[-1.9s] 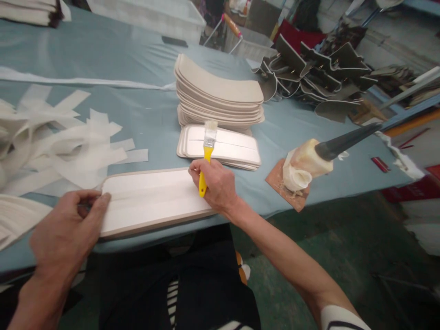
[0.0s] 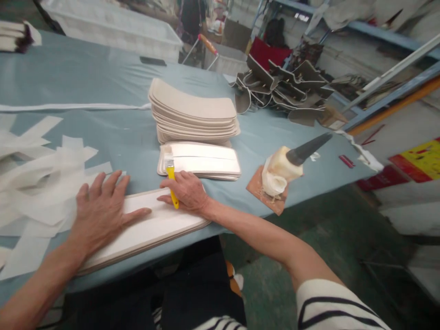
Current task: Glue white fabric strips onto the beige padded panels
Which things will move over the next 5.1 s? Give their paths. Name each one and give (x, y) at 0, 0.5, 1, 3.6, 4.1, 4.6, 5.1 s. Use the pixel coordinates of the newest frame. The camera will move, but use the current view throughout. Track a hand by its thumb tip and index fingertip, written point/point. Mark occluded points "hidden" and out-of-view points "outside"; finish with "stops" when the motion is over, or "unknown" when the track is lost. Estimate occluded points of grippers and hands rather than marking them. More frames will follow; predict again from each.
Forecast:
yellow-handled glue brush: (172, 179) (173, 181) (175, 183) (303, 187) (315, 191) (252, 200) (139, 215)

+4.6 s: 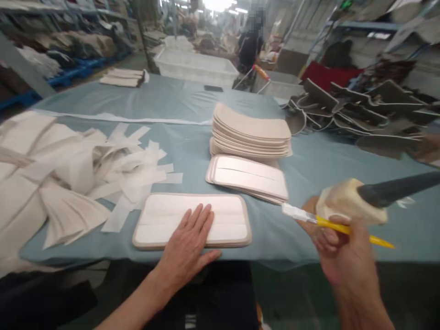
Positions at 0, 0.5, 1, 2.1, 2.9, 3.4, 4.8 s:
yellow-handled glue brush: (313, 230) (200, 210) (270, 196) (293, 186) (311, 201) (260, 227) (267, 229)
beige panel with white padding: (249, 175) (249, 175) (249, 175) (250, 169) (251, 171) (193, 214) (185, 221)
left hand: (219, 249)/(214, 214) (187, 256)/(191, 236) (175, 243)/(174, 219) (221, 174)/(220, 170) (215, 165)/(203, 166) (137, 219)/(134, 220) (181, 246)/(184, 235)

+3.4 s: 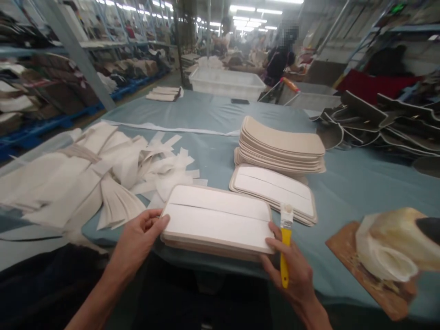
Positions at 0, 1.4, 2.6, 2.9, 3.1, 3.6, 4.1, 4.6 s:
yellow-handled glue brush: (286, 243) (293, 247) (202, 198) (201, 209) (196, 211) (195, 215) (242, 218) (293, 224)
left hand: (172, 215)/(166, 215) (203, 247)/(206, 237) (201, 249)/(202, 243) (201, 248)/(202, 243) (201, 248)/(202, 243) (202, 249)/(203, 242) (202, 247)/(203, 241) (201, 246)/(203, 238)
right hand: (265, 251)/(268, 243) (274, 258)/(271, 245) (211, 194)/(210, 199) (210, 198)/(209, 208) (202, 200)/(203, 211) (199, 204)/(199, 216) (245, 207)/(241, 218) (298, 213)/(295, 224)

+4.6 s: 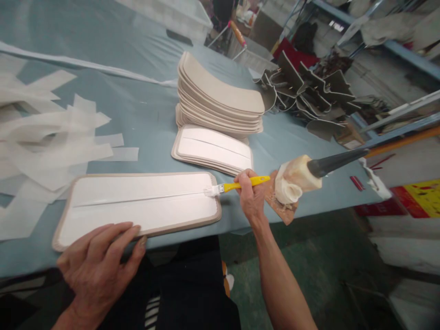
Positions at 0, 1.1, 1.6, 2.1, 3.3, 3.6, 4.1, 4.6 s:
yellow-handled glue brush: (235, 185) (228, 196) (220, 199) (205, 205) (16, 164) (18, 168) (20, 185) (85, 210)
white fabric strip: hidden hidden (19, 127) outside outside outside outside (20, 260)
left hand: (137, 235)/(136, 228) (19, 204)/outside outside outside outside/(8, 142) outside outside outside/(22, 203)
right hand: (239, 174)/(237, 185) (238, 193)/(228, 197) unknown

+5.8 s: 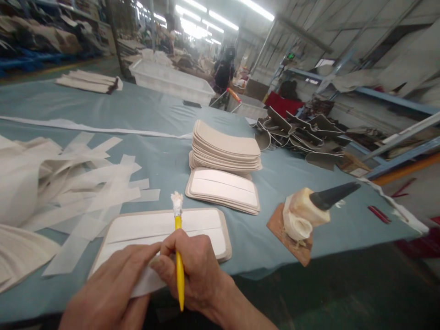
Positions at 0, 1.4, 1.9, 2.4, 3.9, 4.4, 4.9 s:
yellow-handled glue brush: (179, 249) hidden hidden (242, 177) (252, 179) (234, 168) (220, 183)
white fabric strip: (150, 280) (230, 208) (230, 207) (229, 208) (229, 207) (232, 209) (248, 279)
left hand: (140, 284)/(158, 252) (213, 205)/(214, 200) (213, 205)/(212, 202) (211, 202)/(213, 199) (212, 201)/(214, 199) (213, 205)/(215, 202) (225, 281)/(230, 252)

